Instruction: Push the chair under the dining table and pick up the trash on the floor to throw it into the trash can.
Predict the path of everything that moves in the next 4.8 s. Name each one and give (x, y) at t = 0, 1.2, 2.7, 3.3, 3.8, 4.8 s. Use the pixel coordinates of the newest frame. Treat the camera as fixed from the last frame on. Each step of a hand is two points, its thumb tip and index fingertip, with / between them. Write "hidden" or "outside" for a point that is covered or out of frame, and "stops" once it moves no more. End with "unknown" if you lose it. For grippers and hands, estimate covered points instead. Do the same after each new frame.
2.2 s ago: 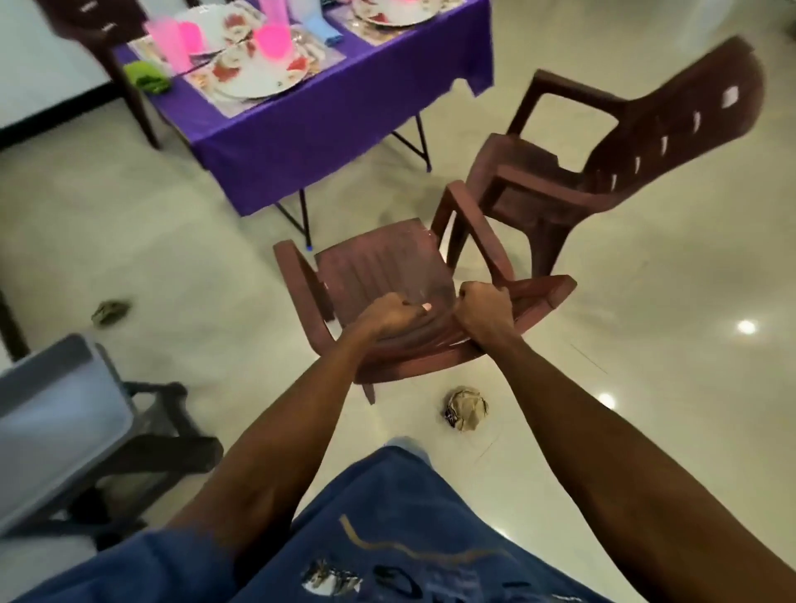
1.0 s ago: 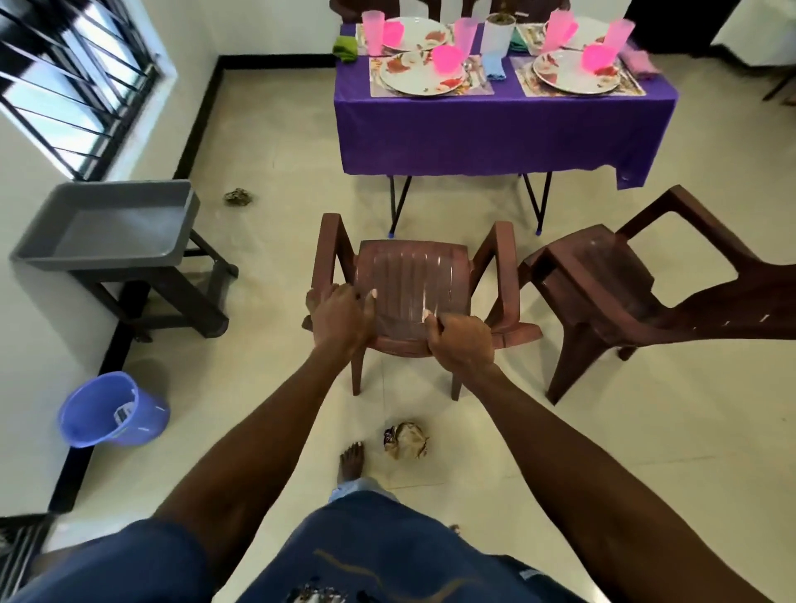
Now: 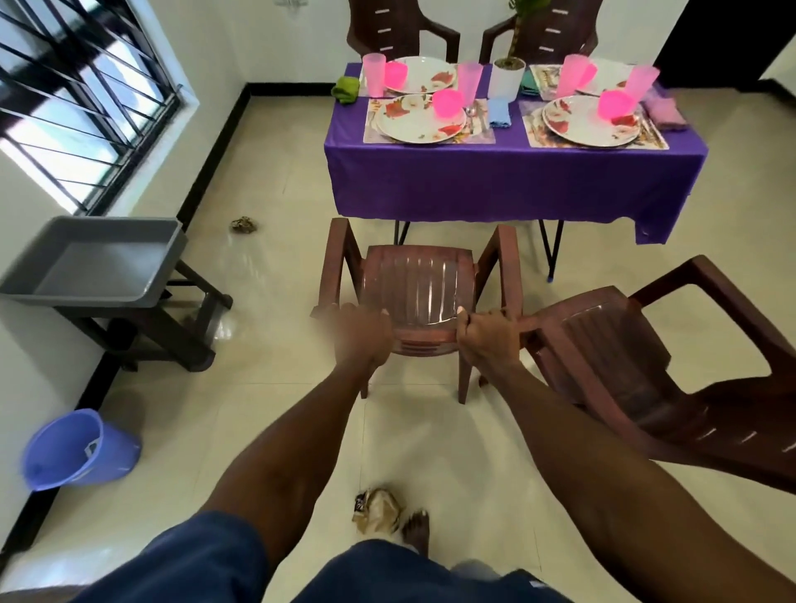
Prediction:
brown plastic armchair: (419, 296) (446, 282) (377, 283) stops
brown plastic armchair: (647, 379) (647, 379) (666, 380) (699, 388) (655, 336) (616, 286)
left hand: (379, 313)/(377, 332) (421, 302)/(407, 291) outside outside (768, 399)/(753, 395) (689, 308)/(677, 298)
right hand: (464, 308)/(475, 345) (479, 317)/(493, 289) outside outside outside (782, 311)/(765, 306)

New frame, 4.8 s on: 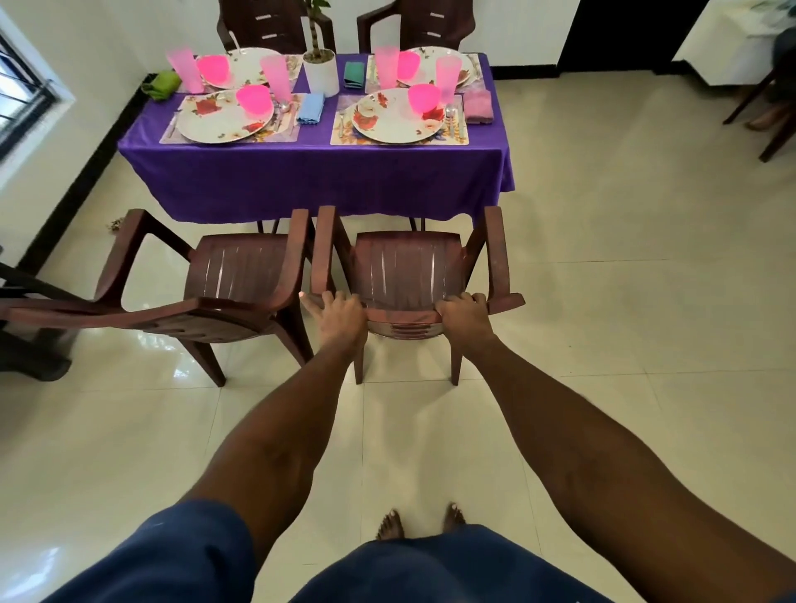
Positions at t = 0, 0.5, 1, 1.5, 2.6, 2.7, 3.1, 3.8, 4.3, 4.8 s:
brown plastic armchair: (429, 25) (429, 25) (429, 25) (429, 25) (429, 25) (429, 25) (429, 25) (437, 18) (428, 25) (424, 2)
left hand: (356, 317)/(355, 306) (374, 321)/(376, 317) (586, 277)/(581, 267) (619, 255)/(610, 254) (582, 56)/(578, 59) (569, 50)/(565, 53) outside outside outside outside
right hand: (450, 317)/(443, 312) (418, 303)/(440, 321) (609, 280)/(606, 281) (648, 254)/(645, 258) (609, 45)/(605, 50) (596, 37)/(591, 42) outside outside outside outside

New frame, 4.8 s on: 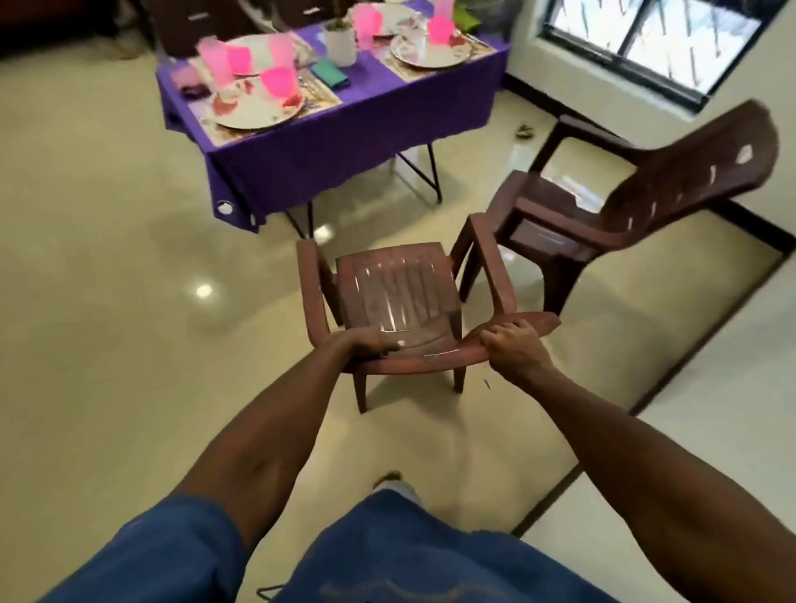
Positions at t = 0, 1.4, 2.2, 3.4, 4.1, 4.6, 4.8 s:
brown plastic armchair: (408, 311) (380, 242) (361, 232) (355, 239) stops
left hand: (410, 345)/(394, 347) (415, 250)/(405, 253) (373, 232)/(367, 231) (584, 175)/(566, 174) (666, 156)/(650, 158) (673, 168)/(656, 175) (696, 163)/(677, 176)
right hand: (482, 344)/(480, 341) (477, 208)/(468, 214) (440, 198)/(430, 201) (608, 161)/(595, 160) (692, 141)/(688, 144) (680, 158)/(671, 166) (702, 162)/(690, 168)

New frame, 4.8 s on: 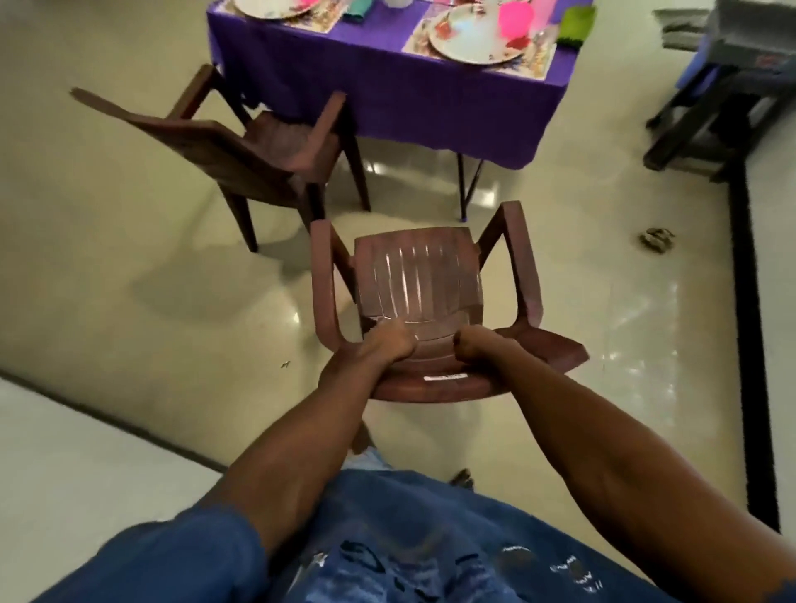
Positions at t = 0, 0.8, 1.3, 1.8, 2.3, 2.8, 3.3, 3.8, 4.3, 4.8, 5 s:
brown plastic armchair: (423, 308) (428, 304) (409, 244) (395, 211) (401, 190) (404, 188) (404, 184) (401, 185) (401, 182) (407, 195) (407, 195)
left hand: (414, 333)/(404, 329) (422, 360)/(391, 365) (351, 252)/(336, 263) (308, 187)/(304, 205) (321, 157)/(310, 175) (328, 149)/(322, 169) (321, 148)/(316, 168) (330, 168)/(318, 148) (342, 175)/(336, 155) (470, 269)/(470, 266) (536, 284)/(534, 280)
right hand: (462, 353)/(460, 351) (462, 358)/(462, 355) (440, 244)/(448, 266) (399, 202)/(395, 224) (400, 165)/(398, 191) (403, 154)/(407, 183) (406, 162)/(412, 186) (388, 184)/(413, 178) (389, 190)/(415, 174) (497, 276)/(499, 273) (576, 296)/(571, 297)

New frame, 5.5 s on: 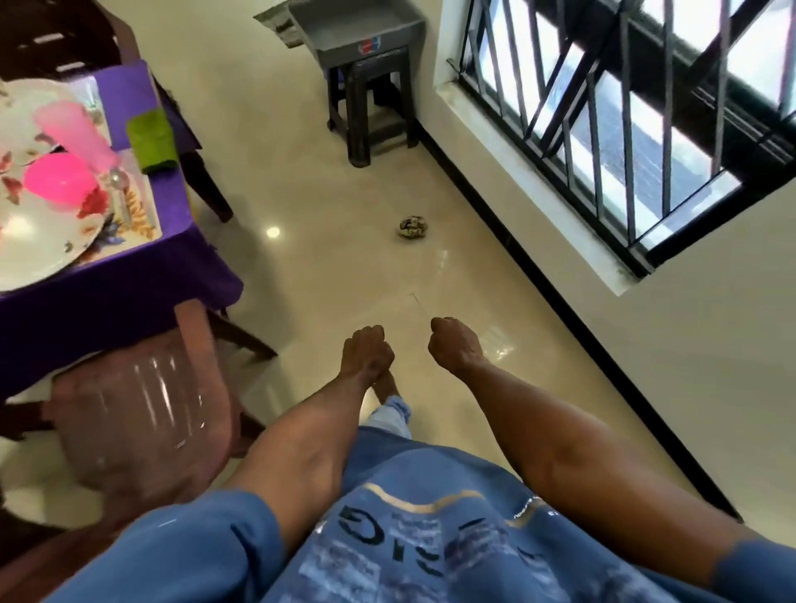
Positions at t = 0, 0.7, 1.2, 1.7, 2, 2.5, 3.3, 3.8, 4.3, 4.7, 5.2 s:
small crumpled brown paper: (412, 228) (412, 228) (412, 228) (407, 234) (383, 198) (295, 81) (274, 14) (317, 14) (340, 43) (330, 48) (330, 48)
left hand: (382, 344)/(379, 341) (382, 173)/(379, 178) (391, 201)/(388, 202) (386, 219)/(384, 219) (357, 185)/(356, 187) (260, 41)/(261, 44) outside outside outside outside outside
right hand: (441, 338)/(439, 338) (434, 167)/(437, 169) (427, 206)/(427, 205) (411, 226)/(410, 227) (384, 176)/(377, 177) (283, 20)/(289, 23) outside outside outside outside outside

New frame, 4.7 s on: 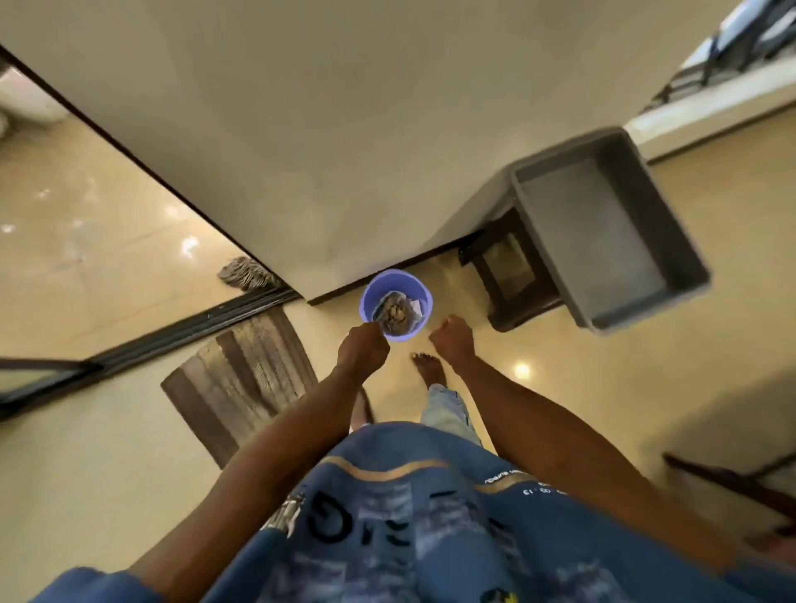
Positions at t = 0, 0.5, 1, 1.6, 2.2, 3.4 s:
crumpled brown paper ball with dark patch: outside outside outside outside outside (465, 526)
left hand: (376, 340)/(379, 344) (398, 457)/(396, 467) outside outside outside (418, 533)/(422, 528)
right hand: (437, 332)/(441, 331) (451, 493)/(448, 482) outside outside outside (465, 569)/(484, 580)

